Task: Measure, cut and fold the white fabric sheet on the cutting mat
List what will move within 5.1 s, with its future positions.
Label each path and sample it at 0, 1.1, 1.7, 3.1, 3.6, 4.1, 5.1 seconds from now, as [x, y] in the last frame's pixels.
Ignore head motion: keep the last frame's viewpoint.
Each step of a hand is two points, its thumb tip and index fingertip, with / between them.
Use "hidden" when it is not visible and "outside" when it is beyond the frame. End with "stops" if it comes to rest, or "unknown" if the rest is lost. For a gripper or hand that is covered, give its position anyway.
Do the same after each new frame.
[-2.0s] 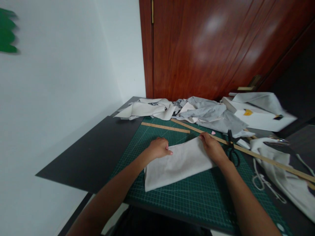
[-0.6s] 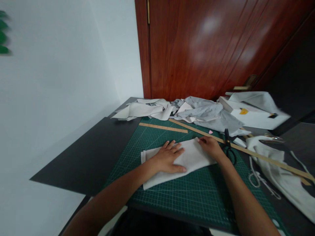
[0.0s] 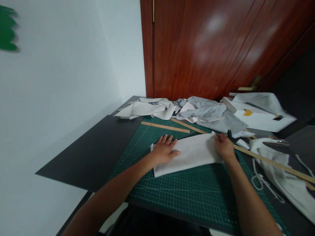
folded white fabric sheet: [188, 153] [196, 150] [197, 146] [198, 135] [194, 135] [190, 137] [180, 155]
left hand: [180, 152]/[176, 140] [169, 144]/[165, 141] [172, 135]/[165, 136] [162, 122]/[158, 123] [157, 121]/[155, 118] [161, 121]/[158, 120] [184, 138]/[180, 138]
right hand: [217, 137]/[215, 136] [225, 135]/[225, 133] [227, 131]/[226, 134] [243, 129]/[238, 133] [236, 128]/[234, 132] [225, 128]/[225, 131] [184, 144]/[181, 144]

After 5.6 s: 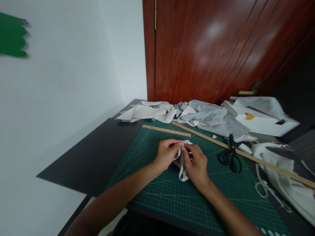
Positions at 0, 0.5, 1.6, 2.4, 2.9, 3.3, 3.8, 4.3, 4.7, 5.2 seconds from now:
folded white fabric sheet: [182, 160] [182, 160] [182, 165] [181, 164] [182, 164] [183, 166] [183, 165] [183, 165] [183, 166] [184, 168]

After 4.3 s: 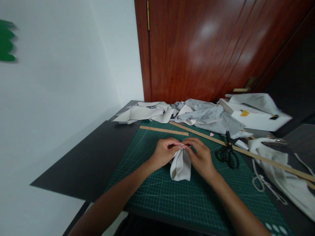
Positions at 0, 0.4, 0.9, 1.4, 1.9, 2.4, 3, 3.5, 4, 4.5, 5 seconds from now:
folded white fabric sheet: [181, 165] [182, 165] [182, 168] [181, 167] [182, 169] [182, 170] [199, 149] [200, 154] [198, 162] [192, 162] [193, 179]
left hand: [183, 146]/[184, 147] [184, 145]/[183, 146] [183, 144]/[181, 147] [182, 145]/[183, 147] [182, 147]/[183, 148] [182, 146]/[184, 149] [180, 145]/[175, 132] [196, 178]/[194, 176] [198, 174]/[196, 152] [182, 146]/[181, 150] [190, 159]/[188, 153]
right hand: [184, 146]/[181, 145] [186, 147]/[182, 147] [186, 150]/[182, 150] [184, 147]/[181, 145] [182, 149]/[178, 144] [183, 148]/[182, 149] [222, 137]/[220, 138] [228, 135]/[228, 136] [210, 134]/[210, 136] [202, 136]/[201, 140] [188, 145]/[187, 148]

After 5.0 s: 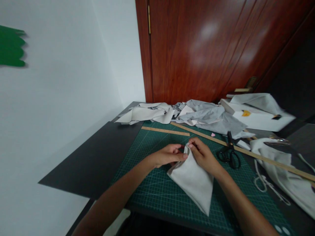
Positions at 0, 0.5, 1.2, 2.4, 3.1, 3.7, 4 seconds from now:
folded white fabric sheet: [194, 178] [194, 179] [193, 177] [192, 177] [190, 180] [190, 180] [174, 152]
left hand: [191, 158]/[189, 153] [186, 158]/[180, 153] [188, 153]/[179, 157] [186, 155]/[180, 157] [185, 153]/[179, 156] [183, 155]/[178, 156] [169, 139]/[164, 142]
right hand: [189, 145]/[188, 147] [185, 148]/[184, 150] [185, 149]/[183, 149] [187, 147]/[186, 147] [183, 152]/[181, 152] [181, 149]/[180, 150] [177, 155]/[178, 144]

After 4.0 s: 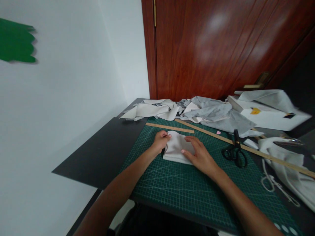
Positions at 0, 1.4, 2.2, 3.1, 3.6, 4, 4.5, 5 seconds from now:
folded white fabric sheet: [178, 148] [180, 142] [181, 145] [184, 147] [185, 145] [185, 146] [190, 147] [188, 146]
left hand: [173, 135]/[169, 138] [169, 136]/[165, 137] [169, 139]/[167, 140] [171, 141]/[169, 143] [172, 137]/[169, 140] [170, 138]/[171, 140] [175, 144]/[174, 147] [173, 148]/[169, 147]
right hand: [182, 151]/[183, 140] [197, 146]/[193, 141] [191, 144]/[187, 137] [177, 158]/[176, 147] [174, 163]/[173, 161] [177, 160]/[175, 159] [179, 161]/[179, 156] [174, 160]/[176, 156]

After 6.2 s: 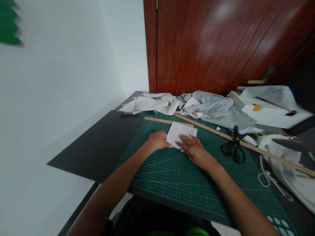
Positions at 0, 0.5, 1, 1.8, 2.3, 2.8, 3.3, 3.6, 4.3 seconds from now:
folded white fabric sheet: [182, 134] [183, 134] [184, 136] [184, 136] [187, 136] [186, 138] [185, 139] [185, 139] [184, 148]
left hand: [172, 147]/[166, 142] [171, 149]/[175, 142] [172, 145]/[174, 137] [171, 147]/[176, 142] [179, 150]/[183, 151] [170, 133]/[170, 135] [173, 138]/[173, 137] [171, 135]/[170, 130] [169, 136]/[170, 133]
right hand: [184, 150]/[176, 143] [185, 148]/[183, 148] [191, 143]/[187, 146] [189, 144]/[189, 147] [180, 150]/[180, 146] [183, 144]/[187, 149] [189, 137]/[193, 144] [192, 135]/[192, 140] [188, 139]/[189, 144]

